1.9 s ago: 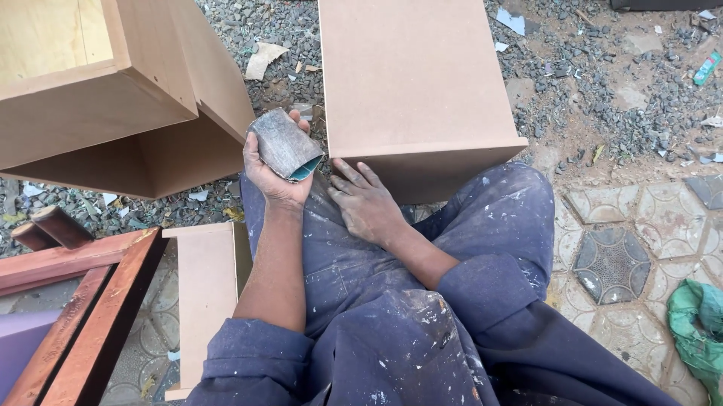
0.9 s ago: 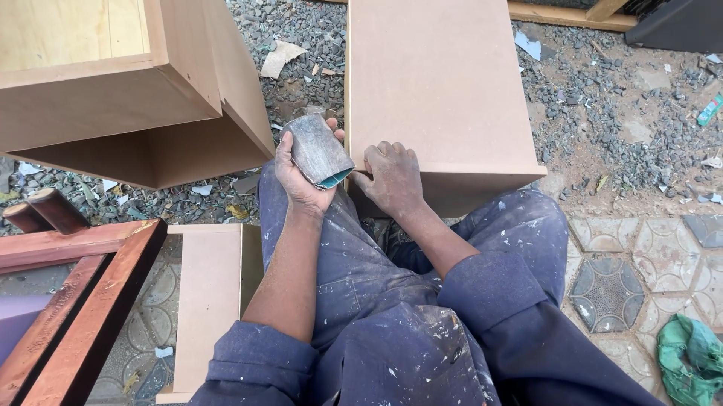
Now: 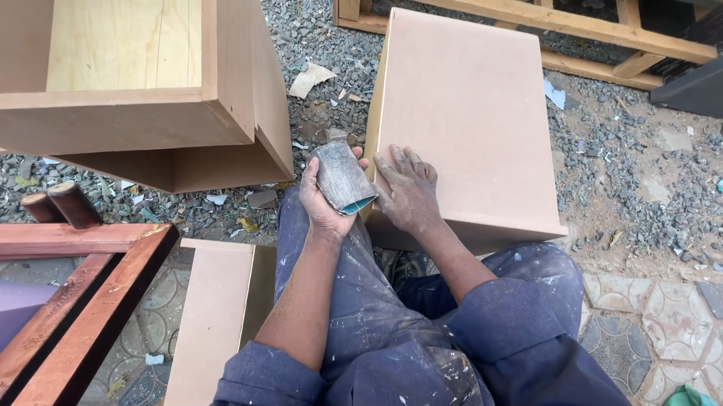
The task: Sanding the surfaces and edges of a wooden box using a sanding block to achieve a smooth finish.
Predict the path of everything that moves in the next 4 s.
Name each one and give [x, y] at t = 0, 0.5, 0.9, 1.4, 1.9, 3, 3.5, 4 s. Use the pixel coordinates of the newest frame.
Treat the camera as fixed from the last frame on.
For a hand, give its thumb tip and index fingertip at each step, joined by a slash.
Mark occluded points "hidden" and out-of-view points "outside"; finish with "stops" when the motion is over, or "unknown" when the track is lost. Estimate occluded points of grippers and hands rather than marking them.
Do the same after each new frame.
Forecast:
grey folded sandpaper block: [343, 177] [341, 150] [345, 141] [346, 138] [341, 138] [337, 136] [371, 146] [396, 35]
left hand: [311, 158]/[339, 144] [306, 131]/[333, 119] [314, 122]/[334, 112] [317, 118]/[334, 111] [309, 119]/[327, 112] [312, 117]/[320, 109] [383, 131]/[372, 122] [405, 31]/[387, 31]
right hand: [375, 187]/[376, 158] [373, 144]/[377, 122] [378, 110]/[381, 87] [377, 126]/[380, 98] [376, 166]/[374, 154] [388, 155]/[386, 125] [414, 94]/[419, 71] [417, 94]/[426, 69]

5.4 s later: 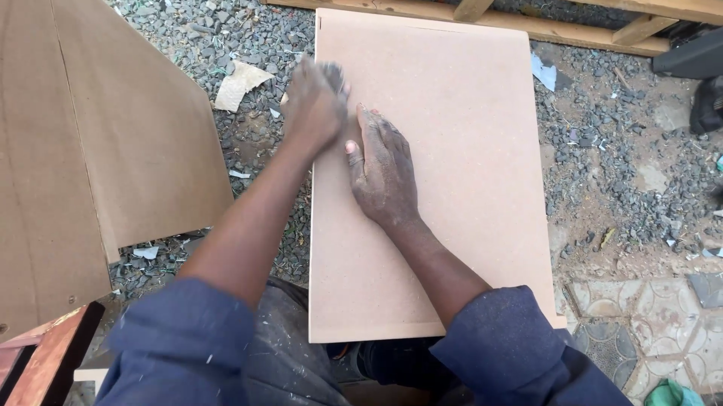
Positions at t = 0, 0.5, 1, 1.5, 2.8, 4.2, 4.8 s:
grey folded sandpaper block: [331, 81] [335, 19] [324, 17] [334, 76] [324, 83] [332, 249] [319, 319]
left hand: [350, 81]/[305, 55] [348, 24]/[329, 27] [335, 21]/[328, 28] [334, 62]/[309, 52] [341, 69]/[328, 88] [351, 258]/[311, 227] [336, 335]/[318, 301]
right hand: [352, 147]/[364, 111] [355, 146]/[368, 113] [351, 148]/[360, 114] [350, 150]/[362, 120] [346, 153]/[361, 119] [352, 227]/[365, 191] [358, 298]/[369, 254]

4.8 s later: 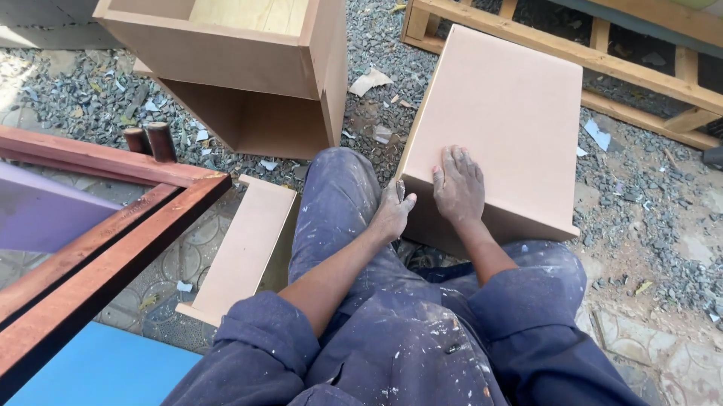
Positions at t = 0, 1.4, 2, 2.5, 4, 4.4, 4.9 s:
grey folded sandpaper block: [400, 191] [433, 243] [441, 234] [455, 237] [434, 234] [456, 231] [472, 225]
left hand: [412, 198]/[400, 184] [411, 203]/[394, 179] [423, 210]/[417, 175] [433, 221]/[456, 195] [425, 220]/[429, 185] [439, 223]/[443, 188] [441, 212]/[447, 174]
right hand: [436, 166]/[446, 150] [421, 236]/[429, 217] [431, 228]/[438, 212] [455, 240]/[455, 227] [440, 235]/[438, 234] [465, 233]/[462, 235] [476, 230]/[474, 226]

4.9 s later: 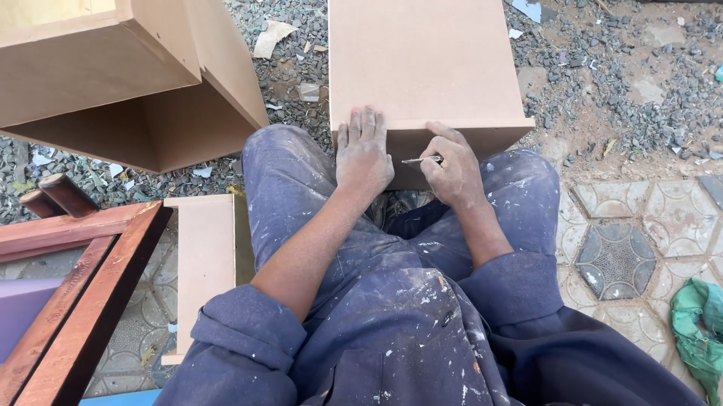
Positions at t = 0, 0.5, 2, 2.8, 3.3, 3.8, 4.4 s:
grey folded sandpaper block: [420, 161] [431, 159] [428, 148] [466, 150] [466, 145] [547, 131] [573, 124]
left hand: [386, 158]/[378, 115] [410, 169]/[413, 127] [408, 154]/[412, 114] [390, 167]/[379, 117] [394, 158]/[402, 120] [475, 134]/[497, 112] [496, 141]/[495, 125]
right hand: [425, 165]/[422, 161] [435, 161]/[430, 160] [431, 147]/[425, 144] [474, 145]/[482, 137] [480, 144]/[488, 138] [589, 126]/[583, 130] [582, 127]/[589, 133]

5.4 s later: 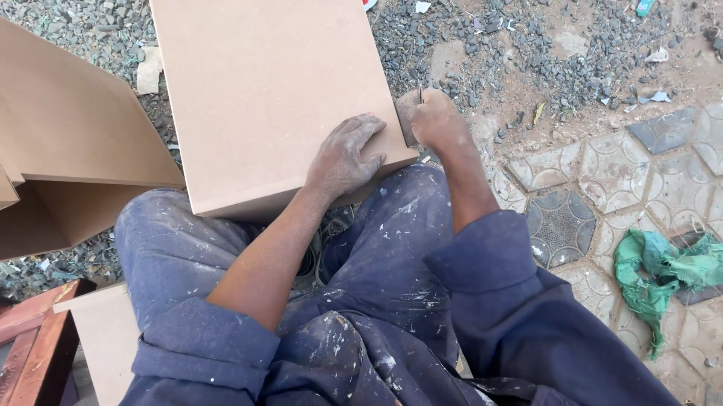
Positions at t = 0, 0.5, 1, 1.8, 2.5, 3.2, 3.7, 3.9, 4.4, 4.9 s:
grey folded sandpaper block: [410, 115] [447, 69] [431, 135] [432, 141] [404, 200] [364, 225] [351, 193] [287, 205] [367, 186] [242, 207]
left hand: [382, 160]/[381, 125] [388, 158]/[386, 126] [405, 161]/[401, 147] [383, 179]/[393, 147] [302, 241]/[270, 202] [256, 232]/[206, 207] [231, 227]/[216, 217] [232, 232]/[222, 230] [217, 230]/[218, 218] [202, 210]/[209, 199]
right hand: [418, 114]/[416, 113] [475, 66]/[466, 54] [441, 151]/[450, 152] [437, 150]/[453, 148] [413, 199]/[427, 188] [351, 210]/[386, 183] [332, 183]/[352, 155] [272, 204]/[276, 176] [350, 185]/[368, 146] [235, 224]/[223, 191]

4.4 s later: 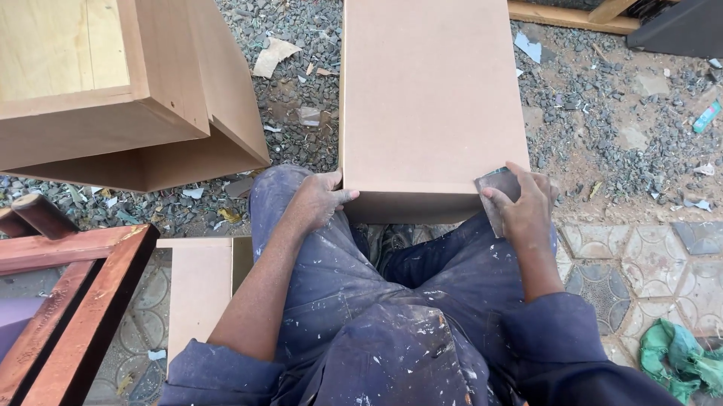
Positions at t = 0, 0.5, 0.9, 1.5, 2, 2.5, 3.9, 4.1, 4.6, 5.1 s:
grey folded sandpaper block: [497, 196] [385, 181] [521, 195] [532, 206] [541, 205] [431, 190] [538, 187] [530, 182] [557, 184] [381, 197]
left hand: [358, 194]/[350, 185] [350, 172]/[348, 165] [371, 164]/[347, 157] [445, 204]/[456, 176] [431, 172]/[430, 173] [422, 146]/[418, 160] [414, 139]/[415, 144] [399, 129]/[406, 136] [408, 138]/[408, 138] [342, 149]/[345, 149]
right hand: [483, 191]/[508, 163] [371, 193]/[376, 162] [520, 183]/[560, 168] [546, 199]/[545, 179] [542, 206]/[540, 186] [433, 209]/[442, 180] [533, 206]/[555, 191] [523, 204]/[542, 187] [545, 201]/[570, 182] [388, 212]/[378, 176]

